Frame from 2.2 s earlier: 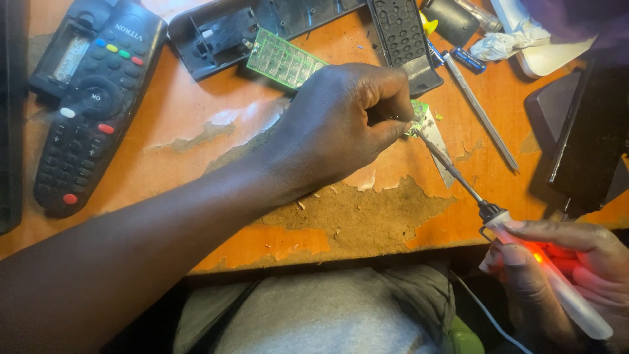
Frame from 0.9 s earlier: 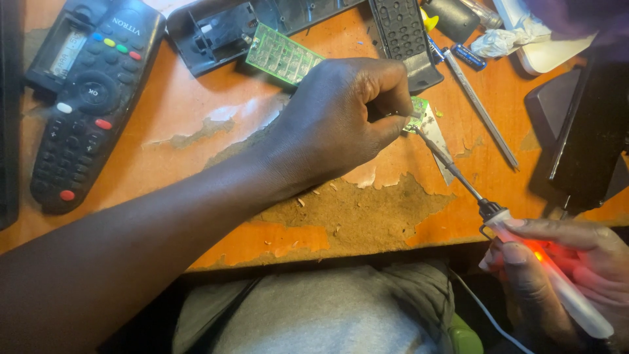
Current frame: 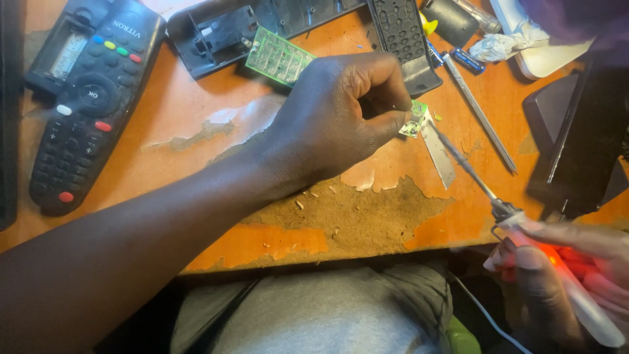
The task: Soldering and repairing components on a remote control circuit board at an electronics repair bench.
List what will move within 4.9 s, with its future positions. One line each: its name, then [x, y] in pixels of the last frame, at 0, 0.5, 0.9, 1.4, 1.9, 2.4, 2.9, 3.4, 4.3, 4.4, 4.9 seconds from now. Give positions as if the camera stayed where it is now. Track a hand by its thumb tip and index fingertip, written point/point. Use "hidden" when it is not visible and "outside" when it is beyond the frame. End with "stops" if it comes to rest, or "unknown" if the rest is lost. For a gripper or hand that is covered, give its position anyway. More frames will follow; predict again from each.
soldering iron with red light: [508, 217] [502, 181] [496, 188] [500, 186] [525, 197] [531, 196] [529, 201] [527, 204] [523, 200] [521, 199] [520, 196]
green circuit board: [295, 65] [295, 63] [293, 57] [298, 49] [311, 52] [295, 60] [295, 60] [293, 64] [294, 67] [297, 69] [300, 72]
small LED with wire leads: hidden hidden hidden hidden hidden [418, 98] [414, 103] [411, 105] [412, 123] [414, 133] hidden
left hand: [400, 115]/[396, 122] [414, 119]/[403, 123] [417, 115]/[404, 117] [418, 112]/[405, 117] [428, 113]/[417, 107] [412, 110]/[396, 107] [409, 113]/[392, 111] [405, 116]/[392, 114] [412, 137]/[393, 130] [408, 149]/[392, 142] [391, 151]/[381, 154]
right hand: [526, 242]/[516, 219] [497, 218]/[508, 197] [509, 221]/[508, 195] [503, 209]/[522, 193] [593, 223]/[543, 195] [608, 224]/[554, 198] [605, 229]/[557, 202] [597, 233]/[552, 204] [599, 225]/[550, 203] [597, 224]/[547, 203] [595, 217]/[545, 198]

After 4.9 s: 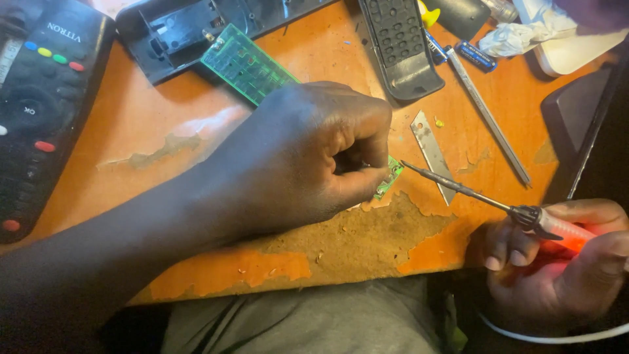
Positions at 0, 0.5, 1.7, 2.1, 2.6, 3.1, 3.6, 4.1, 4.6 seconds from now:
soldering iron with red light: [531, 219] [527, 219] [519, 228] [517, 228] [521, 228] stops
left hand: [376, 170]/[360, 177] [367, 166]/[352, 172] [362, 176]/[350, 177] [360, 176]/[350, 178] [363, 178]/[349, 177] [358, 174]/[347, 175] [359, 178]/[346, 177] stops
right hand: [625, 257]/[561, 221] [620, 252]/[557, 221] [583, 246]/[554, 229] [582, 245]/[552, 229] [590, 250]/[552, 233] [584, 244]/[554, 232] [591, 249]/[561, 232] [586, 251]/[544, 246] [587, 247]/[550, 236]

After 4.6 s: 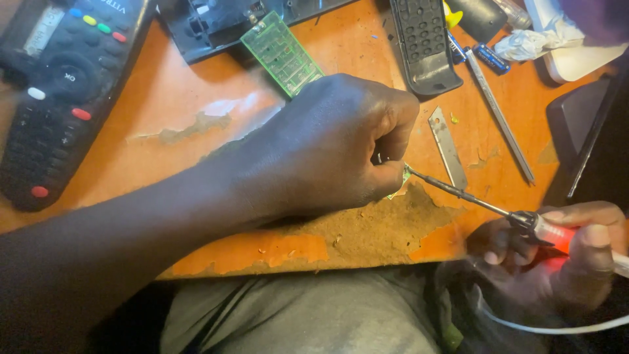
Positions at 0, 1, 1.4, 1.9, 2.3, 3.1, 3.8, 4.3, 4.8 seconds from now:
soldering iron with red light: [528, 224] [526, 227] [527, 229] [518, 232] [513, 233] [515, 232] [513, 235] [516, 235] [529, 230]
green circuit board: [294, 69] [294, 70] [298, 68] [311, 65] [311, 65] [311, 64] stops
left hand: [383, 166]/[374, 160] [387, 167]/[380, 156] [383, 138]/[382, 143] [401, 128]/[413, 123] [400, 125]/[412, 121] [395, 124]/[404, 122] [394, 127]/[401, 124] [394, 127]/[403, 125] [403, 123]/[408, 119]
right hand: [593, 236]/[554, 229] [587, 249]/[546, 237] [580, 237]/[527, 238] [576, 242]/[517, 261] [574, 241]/[506, 254] [573, 246]/[543, 231] [571, 247]/[533, 232] [571, 245]/[536, 234] [585, 241]/[555, 237]

